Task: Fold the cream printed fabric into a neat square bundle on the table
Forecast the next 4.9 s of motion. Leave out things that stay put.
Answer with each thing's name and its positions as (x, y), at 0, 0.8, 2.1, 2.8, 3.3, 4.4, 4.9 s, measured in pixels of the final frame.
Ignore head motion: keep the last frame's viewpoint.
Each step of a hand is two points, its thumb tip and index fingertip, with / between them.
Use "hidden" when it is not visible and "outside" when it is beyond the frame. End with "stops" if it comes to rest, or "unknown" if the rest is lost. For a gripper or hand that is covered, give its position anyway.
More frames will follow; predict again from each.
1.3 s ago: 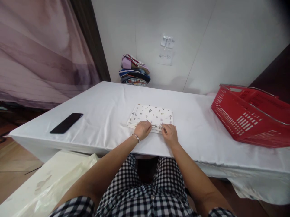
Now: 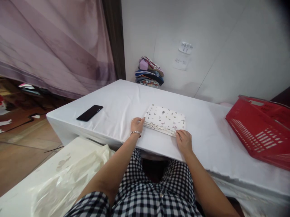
left hand: (143, 118)/(142, 121) (142, 120)/(142, 120) (143, 119)/(143, 118) (143, 119)/(144, 119) (145, 120)/(146, 117) (154, 125)/(156, 124) (154, 125)/(155, 123)
right hand: (177, 134)/(176, 132) (186, 132)/(184, 131) (183, 135)/(184, 131) (184, 135)/(183, 131) (185, 135)/(184, 131) (181, 134)/(179, 131) (181, 134)/(180, 130)

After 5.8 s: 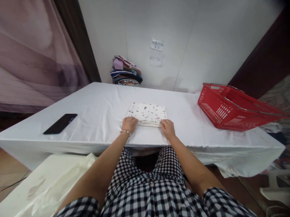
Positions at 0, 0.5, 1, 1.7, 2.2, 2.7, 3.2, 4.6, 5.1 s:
left hand: (137, 122)/(138, 121) (139, 123)/(139, 120) (135, 123)/(137, 120) (134, 124)/(135, 121) (132, 120)/(134, 121) (135, 123)/(137, 119) (135, 123)/(139, 119) (144, 127)/(144, 122) (144, 113)/(141, 109)
right hand: (162, 124)/(160, 122) (161, 124)/(160, 122) (161, 124)/(159, 122) (161, 124)/(159, 122) (160, 125)/(159, 122) (161, 125)/(159, 123) (163, 126)/(160, 123) (149, 131)/(145, 124) (149, 131)/(145, 125)

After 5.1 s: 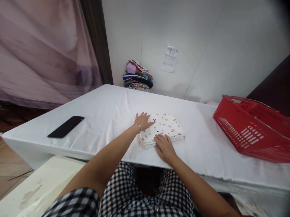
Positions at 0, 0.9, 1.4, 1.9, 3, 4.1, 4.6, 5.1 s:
cream printed fabric: (161, 128) (159, 131) (155, 129) (155, 129) (164, 125) stops
left hand: (153, 124)/(150, 118) (140, 126)/(135, 125) (165, 152)/(165, 140) (158, 143)/(158, 135) (146, 134)/(145, 129) (145, 133)/(145, 132) (146, 133)/(148, 127) (145, 134)/(148, 128)
right hand: (157, 147)/(153, 139) (167, 144)/(161, 141) (166, 128)/(165, 122) (171, 123)/(173, 121) (158, 141)/(154, 134) (160, 136)/(158, 134) (161, 139)/(157, 133) (168, 142)/(165, 135)

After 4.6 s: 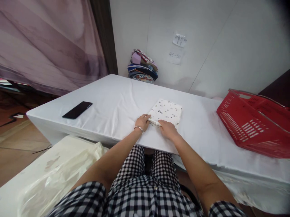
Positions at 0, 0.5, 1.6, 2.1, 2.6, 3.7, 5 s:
cream printed fabric: (165, 115) (165, 114) (165, 114) (165, 114) (165, 114) (167, 116) (170, 118)
left hand: (148, 121)/(150, 115) (147, 121)/(150, 117) (159, 120)/(159, 114) (161, 117)/(160, 112) unknown
right hand: (162, 127)/(158, 121) (168, 130)/(165, 124) (163, 116)/(166, 109) (164, 116)/(169, 113) (170, 110)/(176, 108) (154, 112)/(157, 107) (182, 115)/(181, 109)

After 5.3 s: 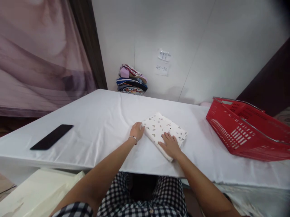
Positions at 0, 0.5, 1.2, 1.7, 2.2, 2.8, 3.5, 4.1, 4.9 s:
cream printed fabric: (163, 134) (161, 133) (154, 135) stops
left hand: (143, 127)/(142, 123) (141, 126)/(140, 126) (148, 134)/(145, 127) (152, 127)/(148, 120) (151, 127)/(147, 121) (148, 136)/(145, 128) (133, 136)/(131, 133) (138, 145)/(134, 135) (136, 142)/(131, 135)
right hand: (159, 142)/(161, 134) (160, 144)/(160, 135) (158, 130)/(160, 123) (158, 129)/(161, 123) (158, 129)/(161, 123) (159, 129)/(161, 123) (180, 148)/(181, 142) (179, 148)/(182, 141) (177, 150)/(178, 143)

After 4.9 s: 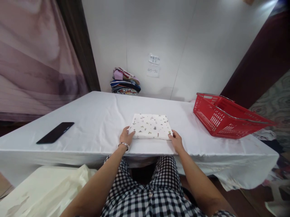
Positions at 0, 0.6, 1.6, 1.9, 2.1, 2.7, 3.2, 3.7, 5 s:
cream printed fabric: (150, 126) (150, 125) (150, 125) (150, 125) (150, 125) (150, 125) (150, 125) (150, 125) (144, 123)
left hand: (134, 132)/(129, 127) (148, 139)/(148, 131) (146, 133)/(143, 127) (146, 127)/(141, 123) (144, 126)/(139, 121) (146, 120)/(142, 115) (146, 120)/(142, 116) (141, 120)/(137, 116) (125, 128)/(122, 121)
right hand: (169, 134)/(170, 130) (162, 137)/(161, 130) (154, 137)/(154, 129) (154, 129)/(155, 124) (158, 124)/(161, 119) (157, 123)/(161, 119) (156, 119)/(159, 116) (159, 118)/(160, 115) (155, 139)/(153, 133)

